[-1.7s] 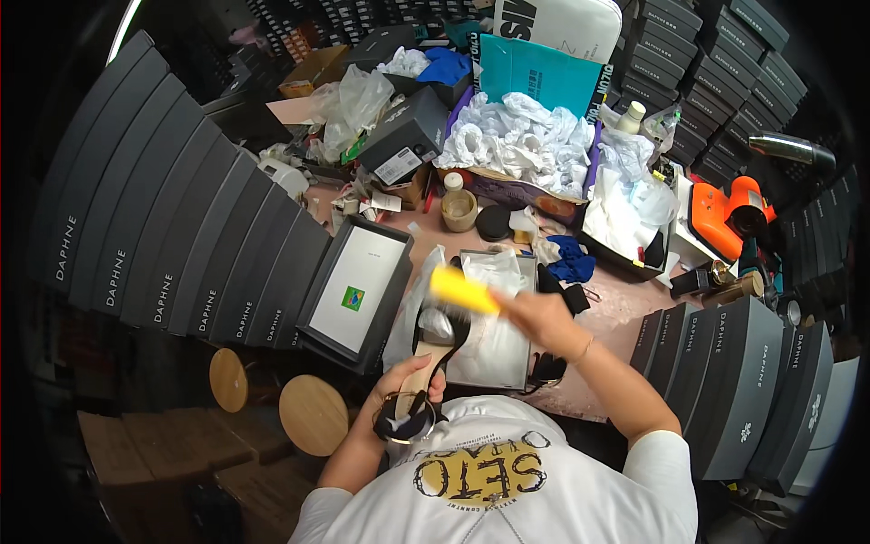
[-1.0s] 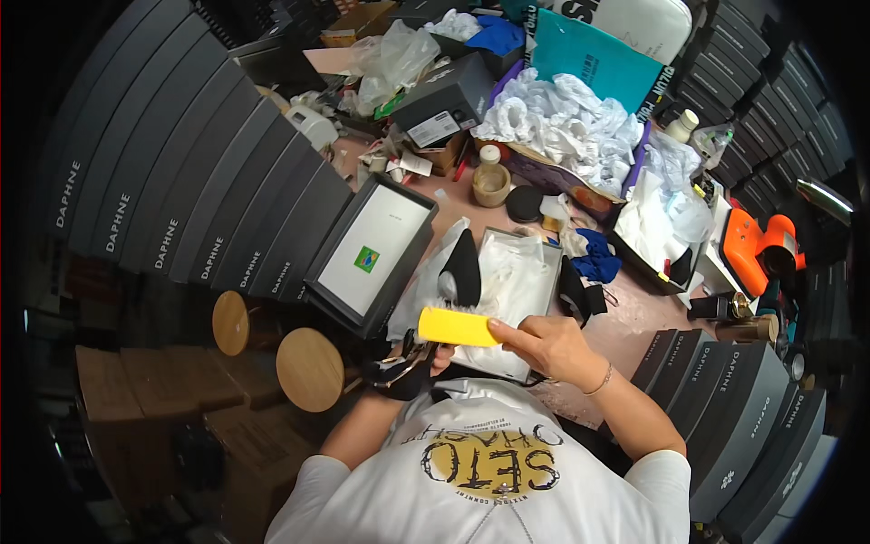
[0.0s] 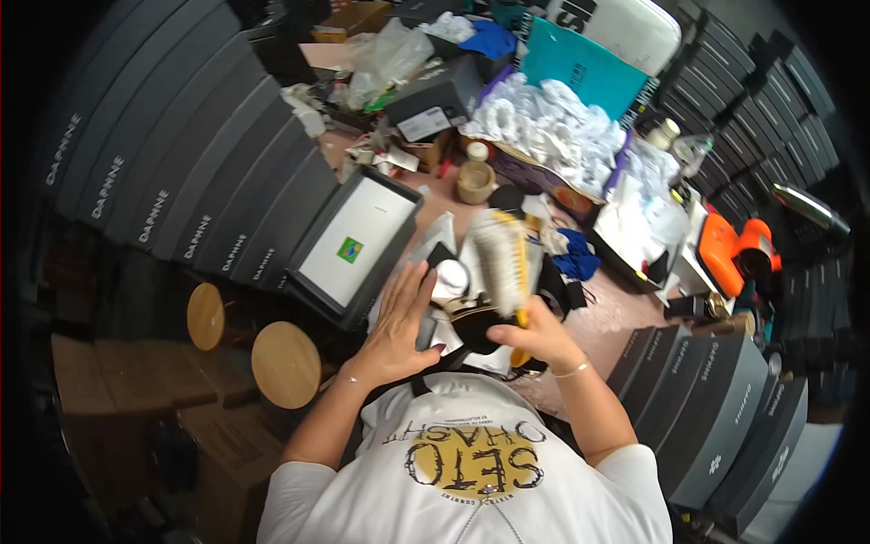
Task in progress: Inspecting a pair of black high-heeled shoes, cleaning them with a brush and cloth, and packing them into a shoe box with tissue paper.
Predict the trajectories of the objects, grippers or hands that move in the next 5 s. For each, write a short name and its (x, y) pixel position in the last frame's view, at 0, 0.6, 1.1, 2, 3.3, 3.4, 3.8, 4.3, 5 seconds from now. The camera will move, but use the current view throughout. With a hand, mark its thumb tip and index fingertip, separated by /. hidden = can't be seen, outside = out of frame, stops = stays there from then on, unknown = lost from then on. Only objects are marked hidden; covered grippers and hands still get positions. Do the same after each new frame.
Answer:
yellow shoe brush: (511, 279) (427, 386) (600, 343) (585, 348) stops
black high-heeled shoe: (459, 299) (434, 345) (443, 312) (473, 316) (478, 305) (476, 305) (475, 305) (484, 309) (497, 308)
left hand: (435, 343)/(435, 275) (408, 370)/(424, 341) (471, 365)/(482, 361) (477, 363)/(485, 348) (456, 331)/(463, 321) (463, 339)/(470, 331) (446, 329)/(441, 327) (457, 374)/(461, 382) (452, 309)/(452, 302)
right hand: (487, 335)/(478, 323) (461, 402)/(474, 356) (569, 359)/(589, 335) (473, 376)/(497, 359) (468, 351)/(476, 342) (466, 351)/(473, 341) (471, 350)/(478, 340) (476, 393)/(482, 387) (496, 355)/(505, 345)

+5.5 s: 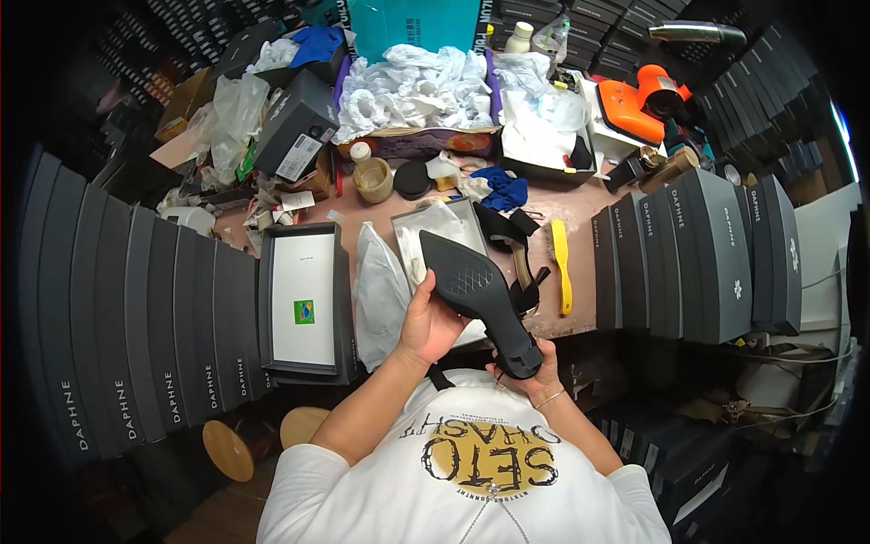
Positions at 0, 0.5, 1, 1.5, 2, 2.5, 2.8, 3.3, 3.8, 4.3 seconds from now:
black high-heeled shoe: (478, 296) (463, 307) (437, 276) (469, 264) (435, 250) (446, 268) (474, 291) (439, 280) (448, 285) (412, 263)
black polishing sponge: (523, 224) (523, 224) (523, 224) (518, 222) (414, 171) (450, 274) (468, 243) (525, 230) (469, 285) (512, 295)
left hand: (428, 268)/(462, 260) (411, 278)/(445, 270) (446, 289)/(464, 294) (490, 299)/(494, 291) (456, 273)/(465, 282) (479, 314)/(476, 314) (493, 331)/(491, 332) (427, 271)/(466, 282) (419, 246)/(451, 252) (413, 234)/(416, 238)
right hand: (540, 338)/(506, 330) (523, 344)/(490, 338) (496, 306)/(490, 298) (512, 224)/(520, 221) (436, 185)/(427, 161) (457, 267)/(447, 260) (475, 239)/(474, 232) (528, 225)/(527, 224) (498, 293)/(487, 279) (526, 304)/(512, 289)

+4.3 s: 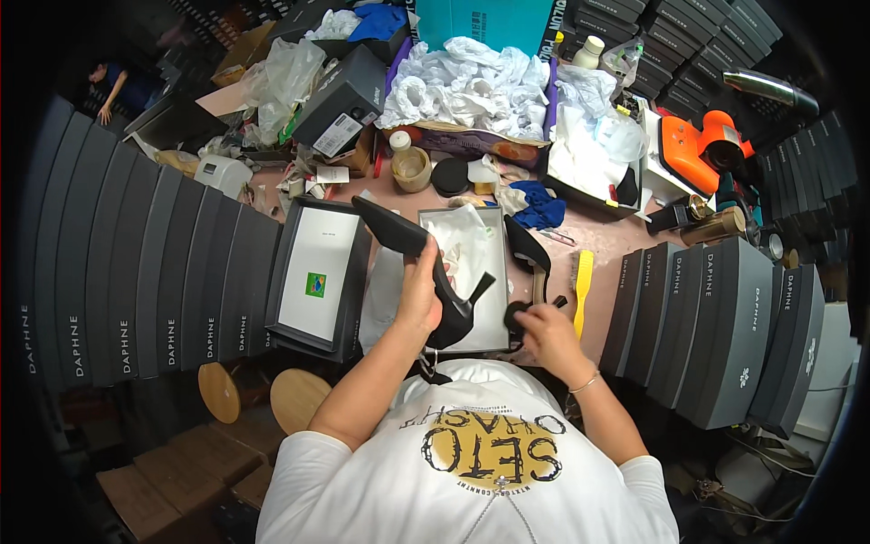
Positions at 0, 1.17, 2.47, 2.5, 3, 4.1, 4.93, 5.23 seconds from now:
black high-heeled shoe: (424, 265) (415, 257) (385, 271) (380, 268) (482, 290) (459, 396) (436, 411) (416, 387)
black polishing sponge: (517, 318) (473, 359) (573, 270) stops
white shoe dust bag: (383, 292) (383, 292) (383, 292) (383, 292) (383, 292) (398, 295) (405, 320) (410, 313)
left hand: (429, 238)/(434, 240) (326, 339)/(387, 326) (417, 303)/(402, 263) (416, 300)/(398, 259) (444, 332)/(440, 309) (416, 301)/(418, 292) (356, 345)/(355, 331) (371, 380)/(372, 372)
right hand: (528, 331)/(518, 313) (480, 326)/(441, 299) (487, 344)/(464, 315) (485, 332)/(460, 300) (492, 370)/(493, 314) (503, 462)/(461, 425) (435, 435)/(433, 386) (402, 414)/(411, 369)

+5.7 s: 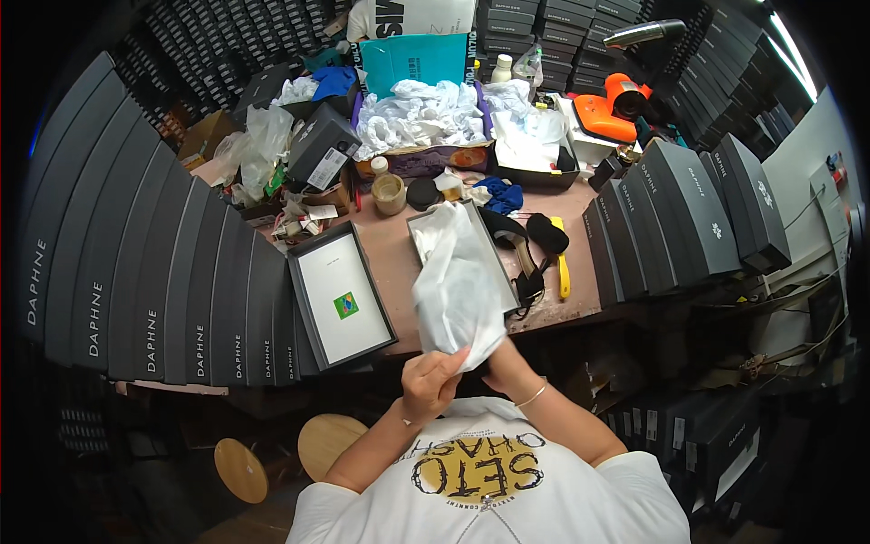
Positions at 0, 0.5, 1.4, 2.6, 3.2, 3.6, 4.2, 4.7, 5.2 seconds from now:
white shoe dust bag: (458, 292) (469, 289) (388, 255) (586, 240) (586, 240) (451, 273) (457, 277) hidden hidden
white shoe dust bag: (449, 222) (449, 222) (449, 222) (421, 211) (393, 258) (383, 205) (398, 263) (409, 255) (422, 246)
crumpled cream tissue paper: hidden hidden (443, 266) (530, 150) stops
white packing sheet: hidden hidden hidden (467, 262) (457, 274) (422, 163) (440, 270) (425, 242) (468, 259)
left hand: (459, 365)/(469, 349) (463, 386)/(476, 369) (385, 319)/(391, 317) (393, 219)/(395, 207) (455, 269)/(464, 265) (375, 191)/(379, 176) (459, 279)/(462, 277) (396, 168)/(393, 160) (412, 277)/(406, 256)
right hand: (467, 322)/(453, 313) (454, 328)/(457, 307) (448, 288)/(446, 283) (590, 273)/(583, 267) (592, 273)/(587, 266) (456, 312)/(460, 297) (469, 319)/(476, 303) (445, 254)/(438, 257) (505, 277)/(514, 245)

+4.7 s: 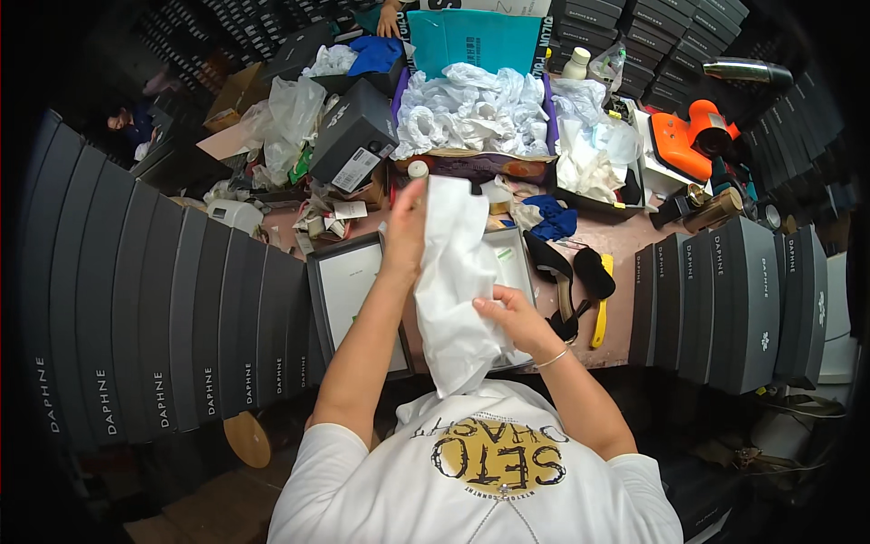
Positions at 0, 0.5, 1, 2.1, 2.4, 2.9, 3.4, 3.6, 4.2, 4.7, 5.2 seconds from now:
black high-heeled shoe: (559, 286) (559, 286) (568, 294) (577, 291) (565, 288) (540, 398) (529, 374) (523, 373) (575, 393) (535, 365) (546, 381)
white shoe dust bag: (437, 280) (452, 280) (452, 280) (452, 280) (452, 280) (448, 277) (464, 298) (466, 302) (536, 323) (523, 337) (548, 344)
white packing sheet: (455, 286) (502, 291) stops
left hand: (432, 195)/(430, 179) (436, 311)/(433, 287) (448, 352)/(429, 322) (540, 350)/(546, 322) (442, 364)/(423, 331) (444, 303)/(443, 284) (418, 323)/(418, 316) (448, 320)/(448, 307) (539, 407)/(552, 401) (507, 367)/(510, 361) (505, 369)/(508, 363)
right hand: (476, 305)/(467, 301) (537, 326)/(554, 293) (563, 335)/(575, 317) (574, 353)/(593, 313) (559, 347)/(564, 315) (629, 418)/(590, 400) (586, 361)/(554, 355) (586, 366)/(557, 362) (594, 359)/(572, 339) (510, 376)/(517, 345) (565, 370)/(574, 358)

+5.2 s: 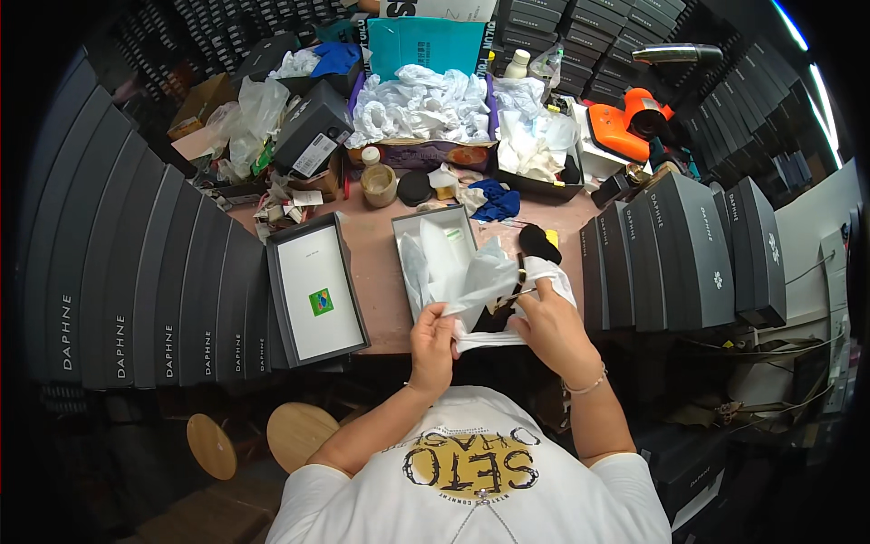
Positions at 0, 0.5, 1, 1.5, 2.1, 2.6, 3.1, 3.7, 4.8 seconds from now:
white shoe dust bag: (496, 292) (504, 291) (479, 299) (471, 335) (445, 278) hidden hidden hidden hidden
gray shoe box lid with white lining: (317, 290) (317, 290) (317, 290) (317, 290) (316, 288) (474, 273) (448, 265) hidden hidden
closed gray shoe box with white logo: hidden hidden hidden hidden hidden (306, 306) (306, 306) (306, 306) (448, 268)
left hand: (457, 320)/(460, 316) (459, 318)/(459, 311) (383, 312)/(422, 314) (432, 310)/(423, 270) (367, 293)/(344, 277) (424, 315)/(411, 301) (412, 298)/(421, 297) (504, 348)/(511, 319) (404, 294)/(414, 299)
right hand: (517, 317)/(524, 305) (563, 269)/(550, 244) (489, 327)/(467, 310) (506, 351)/(497, 310) (454, 269)/(451, 251) (500, 270)/(499, 269) (480, 293)/(490, 262) (715, 263)/(706, 250) (493, 275)/(482, 278)

